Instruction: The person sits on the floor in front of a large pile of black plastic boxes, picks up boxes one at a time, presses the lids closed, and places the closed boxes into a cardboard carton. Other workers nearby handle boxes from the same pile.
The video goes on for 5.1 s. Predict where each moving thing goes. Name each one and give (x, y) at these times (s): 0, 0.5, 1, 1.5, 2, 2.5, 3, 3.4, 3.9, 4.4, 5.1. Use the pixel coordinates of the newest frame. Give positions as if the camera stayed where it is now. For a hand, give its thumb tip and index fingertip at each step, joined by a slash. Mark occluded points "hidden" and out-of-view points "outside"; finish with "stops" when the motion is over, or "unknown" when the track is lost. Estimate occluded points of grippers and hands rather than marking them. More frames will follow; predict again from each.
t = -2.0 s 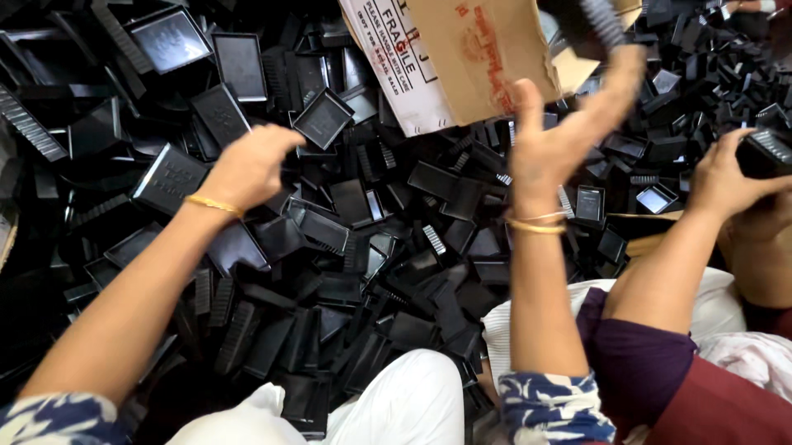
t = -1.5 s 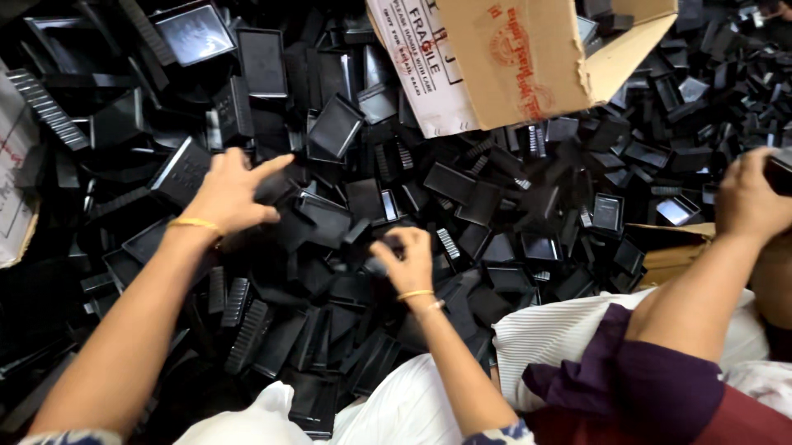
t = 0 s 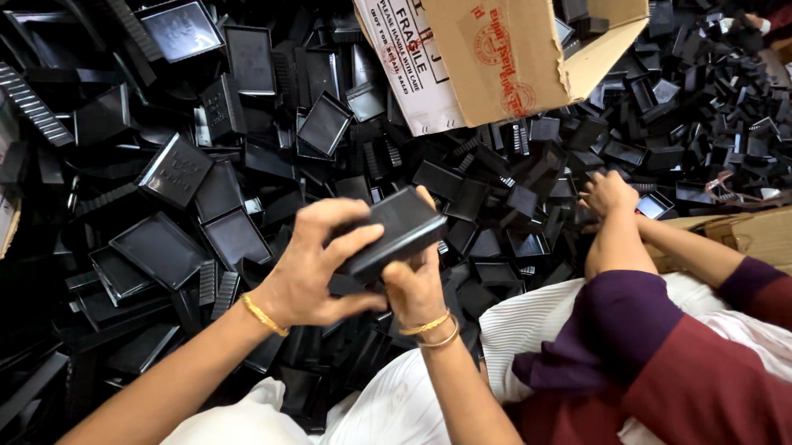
black plastic box lid: (390, 227) (587, 27) hidden hidden hidden hidden hidden hidden hidden hidden hidden
black plastic box base: (402, 246) (595, 41) hidden hidden hidden hidden hidden hidden hidden hidden hidden
black ribbed plastic box lid: hidden hidden hidden hidden (293, 219) (281, 203) (276, 202) (267, 196) (287, 219) (331, 251) (240, 201)
small black plastic tray: hidden hidden hidden hidden hidden hidden (386, 206) (370, 227) hidden hidden hidden
black ribbed plastic box half: hidden hidden hidden hidden hidden hidden hidden hidden (347, 268) (356, 244) hidden
left hand: (374, 290)/(371, 224) (301, 165)/(300, 135) (297, 217)/(317, 190) (272, 202)/(291, 165) (275, 239)/(298, 221) (282, 229)/(284, 166) (292, 234)/(284, 161) (286, 227)/(267, 155) (303, 252)/(292, 179) (337, 283)/(331, 229) (261, 220)/(228, 178)
right hand: (384, 270)/(422, 190) (550, 76)/(614, 63) (331, 249)/(338, 228) (335, 261)/(334, 233) (339, 255)/(364, 229) (352, 239)/(378, 214) (364, 212)/(405, 203) (347, 248)/(367, 225) (348, 284)/(350, 269) (357, 262)/(359, 227) (307, 255)/(319, 227)

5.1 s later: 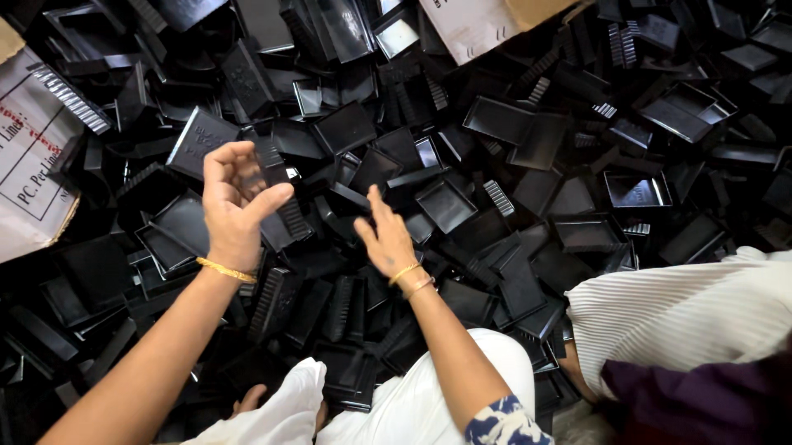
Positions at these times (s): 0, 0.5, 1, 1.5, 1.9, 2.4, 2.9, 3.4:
black ribbed plastic box lid: (264, 169) (283, 178) (339, 222) (360, 215) hidden hidden hidden hidden
black plastic box base: hidden (355, 206) (366, 217) (369, 217) hidden hidden hidden hidden
large black plastic tray: hidden hidden hidden hidden hidden (279, 171) (234, 189) hidden
black ribbed plastic box half: hidden hidden hidden hidden hidden hidden (378, 208) (406, 231)
left hand: (287, 188)/(249, 146) (302, 208)/(269, 155) (356, 252)/(350, 200) (353, 247)/(351, 199) (276, 173)/(287, 154) (265, 174)/(259, 159) (197, 145)/(231, 139) (302, 159)/(311, 147)
right hand: (359, 222)/(370, 191) (366, 228)/(380, 210) (373, 250)/(392, 175) (400, 214)/(399, 183) (580, 11)/outside (370, 216)/(367, 195) (368, 246)/(386, 191) (400, 247)/(445, 199)

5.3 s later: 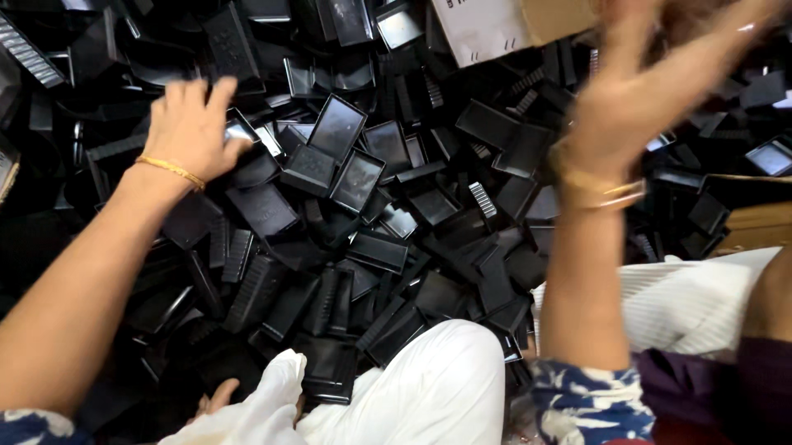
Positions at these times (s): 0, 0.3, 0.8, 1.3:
black embossed plastic box lid: hidden (243, 154) (254, 139) (357, 219)
black plastic box base: (396, 221) (396, 221) (402, 214) (382, 206)
left hand: (248, 144)/(232, 88) (231, 170)/(235, 125) (261, 186)/(244, 128) (352, 257)/(353, 186)
right hand: (563, 43)/(588, 29) (411, 201)/(414, 168) (410, 235)/(418, 204) (376, 252)/(393, 175)

